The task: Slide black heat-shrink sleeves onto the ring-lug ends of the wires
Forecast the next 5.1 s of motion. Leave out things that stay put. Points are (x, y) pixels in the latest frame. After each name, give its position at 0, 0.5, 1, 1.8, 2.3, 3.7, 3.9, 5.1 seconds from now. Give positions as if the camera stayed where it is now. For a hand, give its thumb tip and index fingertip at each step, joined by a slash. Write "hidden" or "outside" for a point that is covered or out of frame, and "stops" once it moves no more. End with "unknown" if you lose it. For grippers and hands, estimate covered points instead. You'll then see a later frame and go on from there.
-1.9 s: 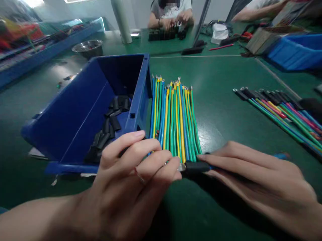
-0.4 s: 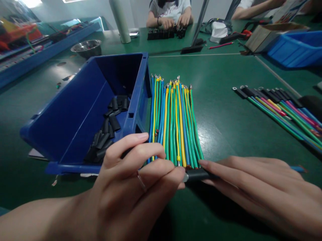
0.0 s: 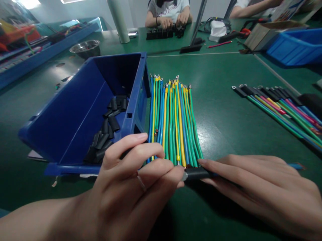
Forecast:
left hand: (171, 186)/(178, 173) (170, 184)/(180, 173) (164, 175)/(177, 168) (160, 173)/(176, 169) (166, 171)/(176, 163) (163, 171)/(179, 163) (162, 170)/(178, 164) (164, 196)/(175, 168)
right hand: (212, 174)/(199, 166) (211, 172)/(201, 168) (212, 173)/(201, 167) (205, 170)/(198, 166) (204, 173)/(197, 165) (205, 173)/(195, 166) (204, 175)/(196, 166) (213, 181)/(205, 178)

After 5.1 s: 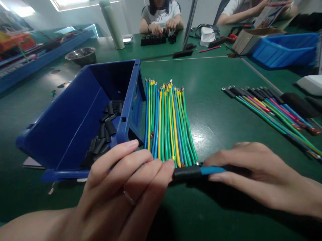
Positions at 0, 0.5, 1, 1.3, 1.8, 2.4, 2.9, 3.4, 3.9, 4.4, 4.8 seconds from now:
blue cable with black heat-shrink sleeve: (224, 171) (222, 163) (238, 148) (235, 158) (227, 153) (222, 141) (231, 125) (241, 124) (252, 122) (253, 121) (255, 120)
left hand: (159, 194)/(169, 167) (165, 190)/(174, 159) unknown
right hand: (206, 178)/(198, 176) (213, 162)/(217, 163) (217, 139)/(227, 150) (206, 132)/(231, 148) (208, 138)/(230, 151) (207, 132)/(226, 146) (217, 116)/(229, 128) (228, 120)/(243, 127) (240, 119)/(253, 124) (242, 118)/(258, 125) (244, 116)/(258, 125)

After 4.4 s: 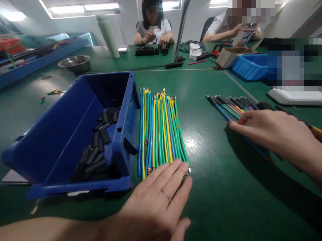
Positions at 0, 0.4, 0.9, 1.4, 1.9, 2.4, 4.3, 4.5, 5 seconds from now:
blue cable with black heat-shrink sleeve: (235, 127) (237, 126) (238, 126) (239, 126) (239, 125) (237, 123) (231, 122) stops
left hand: (189, 214)/(191, 178) (191, 212)/(190, 181) (193, 212)/(190, 180) (194, 210)/(190, 180) (194, 210)/(190, 179) (190, 212)/(190, 180) (182, 209)/(188, 208) (186, 207)/(194, 205) (190, 202)/(185, 172)
right hand: (228, 124)/(241, 130) (228, 122)/(241, 131) (229, 121)/(241, 129) (230, 121)/(242, 127) (231, 122)/(243, 127) (221, 120)/(235, 121) (168, 181)/(163, 157) (176, 159)/(163, 142) (167, 116)/(160, 108)

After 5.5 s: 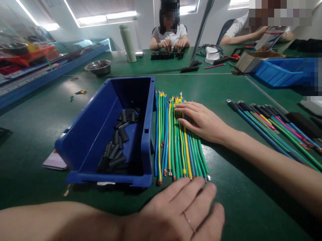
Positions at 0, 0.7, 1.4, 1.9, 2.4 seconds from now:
yellow-green wire with ring lug: (163, 118) (163, 118) (161, 119) (186, 109) (216, 124)
left hand: (213, 215)/(217, 206) (206, 220)/(201, 219) (208, 224)/(206, 220) (208, 230)/(207, 223) (151, 220)/(161, 197)
right hand: (178, 120)/(171, 114) (159, 153)/(156, 123) (157, 137)/(160, 136) (195, 111)/(187, 106) (229, 154)/(208, 129)

